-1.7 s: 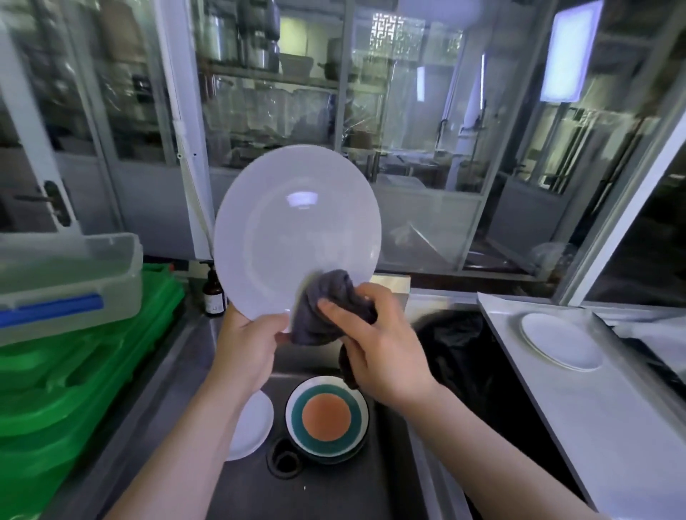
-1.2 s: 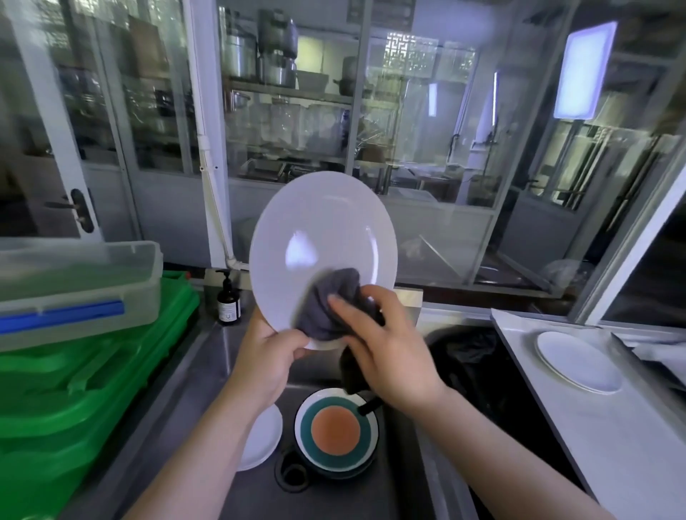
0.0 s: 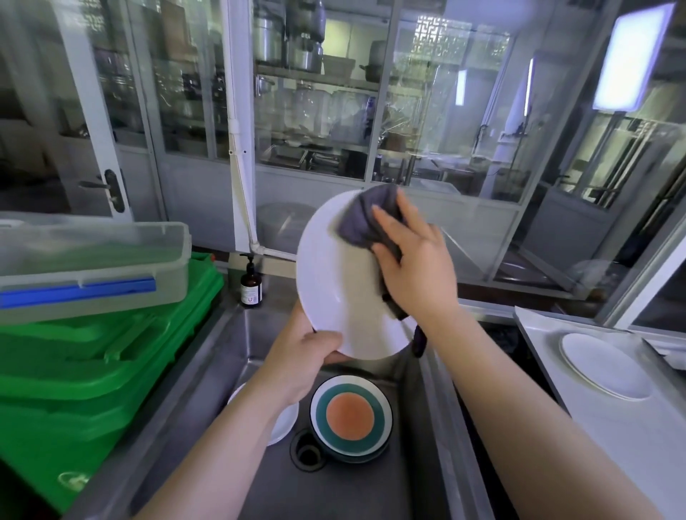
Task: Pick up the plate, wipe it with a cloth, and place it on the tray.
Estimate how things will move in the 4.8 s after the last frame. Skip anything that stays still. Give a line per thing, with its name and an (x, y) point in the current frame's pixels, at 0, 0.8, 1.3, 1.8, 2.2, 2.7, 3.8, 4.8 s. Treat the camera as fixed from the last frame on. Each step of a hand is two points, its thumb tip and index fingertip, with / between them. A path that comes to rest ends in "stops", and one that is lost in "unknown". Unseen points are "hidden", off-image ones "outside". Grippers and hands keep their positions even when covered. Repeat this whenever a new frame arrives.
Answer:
white plate: (359, 274) (357, 289) (336, 264) (319, 263) (336, 262) (393, 297) (366, 272) (368, 290)
dark gray cloth: (372, 220) (389, 250) (301, 300) (342, 321) (393, 281) (396, 334) (449, 307) (367, 279)
left hand: (341, 340)/(341, 296) (339, 355)/(348, 312) (323, 340)/(324, 294) (273, 287)/(293, 275) (294, 289)/(304, 269) (331, 318)/(359, 286) (326, 297)/(335, 277) (348, 322)/(357, 312)
right hand: (379, 244)/(373, 206) (393, 271)/(397, 235) (321, 330)/(299, 291) (371, 339)/(333, 319) (403, 308)/(393, 272) (489, 262)/(394, 259) (445, 292)/(456, 262) (382, 312)/(374, 263)

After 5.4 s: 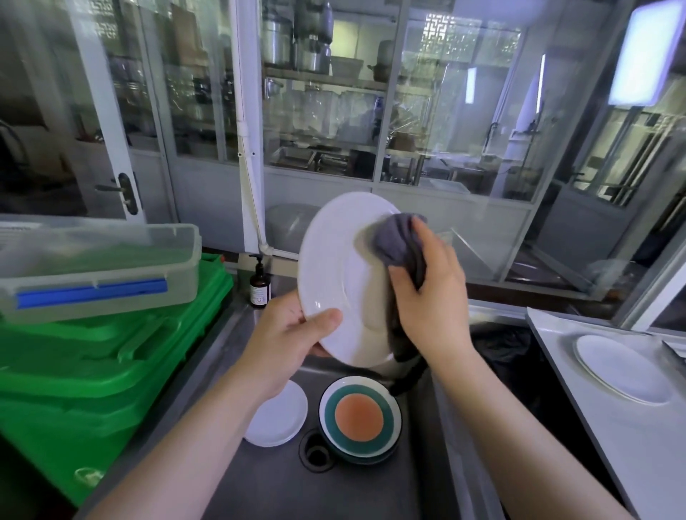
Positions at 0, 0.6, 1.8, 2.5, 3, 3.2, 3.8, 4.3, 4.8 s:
white plate: (355, 279) (355, 292) (358, 274) (329, 261) (318, 250) (321, 249) (379, 255) (348, 304) (389, 362)
dark gray cloth: (399, 249) (398, 236) (435, 345) (420, 279) (339, 309) (407, 325) (423, 284) (366, 359) (365, 309)
left hand: (342, 315)/(348, 301) (332, 327)/(342, 314) (308, 342)/(331, 298) (287, 259)/(297, 245) (302, 266)/(308, 251) (290, 264)/(294, 245) (322, 303)/(328, 292) (307, 331)/(327, 306) (348, 384)/(361, 376)
right hand: (397, 268)/(409, 221) (399, 211)/(389, 181) (431, 277)/(414, 266) (416, 263)/(424, 228) (348, 339)/(340, 299) (407, 307)/(416, 271) (392, 306)/(403, 259) (405, 392)/(355, 339) (394, 337)/(367, 287)

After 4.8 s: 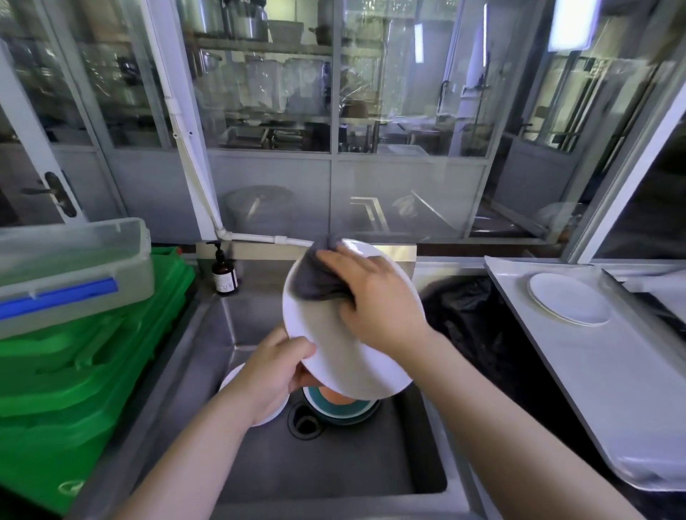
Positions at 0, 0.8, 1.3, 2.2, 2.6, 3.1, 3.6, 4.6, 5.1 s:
white plate: (348, 322) (338, 357) (402, 385) (524, 350) (601, 337) (573, 309) (559, 303) (558, 304) (559, 297)
dark gray cloth: (318, 274) (449, 439) (463, 483) stops
left hand: (311, 348)/(322, 338) (318, 383)/(331, 353) (395, 396)/(409, 375) (485, 339)/(491, 322) (532, 307)/(546, 299) (545, 318)/(543, 299) (537, 335)/(523, 304) (532, 335)/(523, 308) (519, 353)/(508, 323)
right hand: (349, 297)/(318, 252) (468, 465)/(446, 424) (487, 445)/(483, 428) (592, 382)/(595, 358) (666, 365)/(677, 348) (624, 324)/(629, 313) (607, 315)/(612, 305) (605, 317)/(603, 320) (573, 353)/(562, 337)

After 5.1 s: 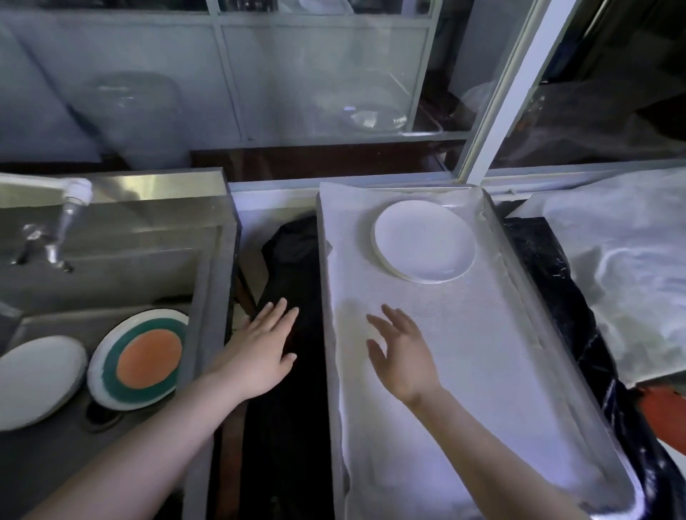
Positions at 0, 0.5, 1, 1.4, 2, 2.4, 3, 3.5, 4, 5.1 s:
white plate: (35, 382) (35, 382) (35, 382) (35, 382) (56, 377) (59, 381) (33, 391) outside outside outside
left hand: (295, 346)/(294, 299) outside outside outside outside outside outside outside outside outside
right hand: (371, 340)/(370, 313) (122, 479)/(120, 441) outside outside (42, 405)/(53, 409) (58, 407)/(56, 407) (29, 420)/(22, 417) outside outside outside

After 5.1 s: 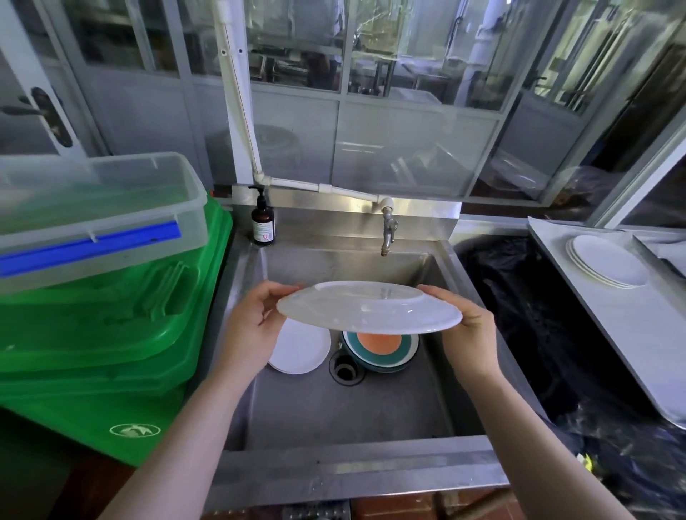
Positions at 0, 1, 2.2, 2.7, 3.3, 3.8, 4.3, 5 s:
dark gray cloth: (568, 445) (568, 445) (492, 406) (473, 276) (449, 277) (443, 268) (438, 267) (418, 312)
white plate: (369, 307) (380, 315) (467, 354) (472, 299) (450, 287) (461, 291) (467, 310) (429, 326)
left hand: (290, 303)/(301, 293) (314, 305)/(319, 320) (450, 402)/(448, 371) (457, 371)/(455, 328) (450, 364)/(450, 318) (456, 364)/(458, 320) (454, 377)/(458, 330) (425, 384)/(411, 337)
right hand: (426, 311)/(422, 290) (432, 341)/(422, 342) (543, 401)/(541, 373) (553, 307)/(539, 284) (516, 316)/(501, 280) (498, 301)/(489, 263) (489, 298)/(484, 260) (457, 332)/(445, 300)

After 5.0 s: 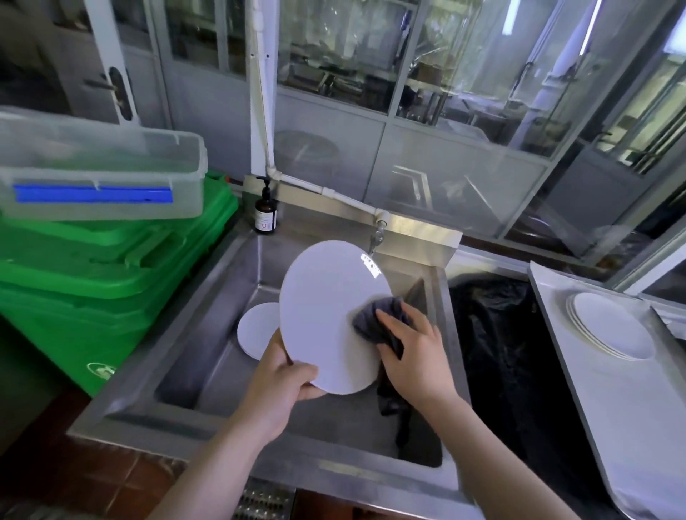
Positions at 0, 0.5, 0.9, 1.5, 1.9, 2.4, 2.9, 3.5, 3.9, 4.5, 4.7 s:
dark gray cloth: (382, 326) (300, 300) (371, 262) (317, 326) (379, 303) (411, 257) (463, 261) (440, 238) (427, 151) (384, 190) (429, 196)
white plate: (336, 317) (363, 322) (351, 318) (331, 293) (321, 278) (397, 237) (383, 207) (327, 186) (315, 160) (308, 146) (338, 162)
left hand: (316, 371)/(315, 323) (329, 382)/(347, 336) (327, 376)/(339, 330) (299, 307)/(316, 304) (298, 324)/(302, 284) (329, 276)/(345, 259) (297, 226)/(338, 188) (258, 193)/(284, 177) (259, 191)/(283, 165) (282, 188)/(287, 163) (303, 216)/(318, 194)
right hand: (382, 339)/(379, 306) (313, 330)/(297, 291) (372, 284)/(373, 247) (334, 349)/(303, 333) (390, 326)/(373, 294) (442, 209)/(422, 200) (458, 210)/(428, 204) (451, 210)/(441, 209) (409, 207)/(420, 152) (375, 240)/(382, 185) (427, 187)/(444, 144)

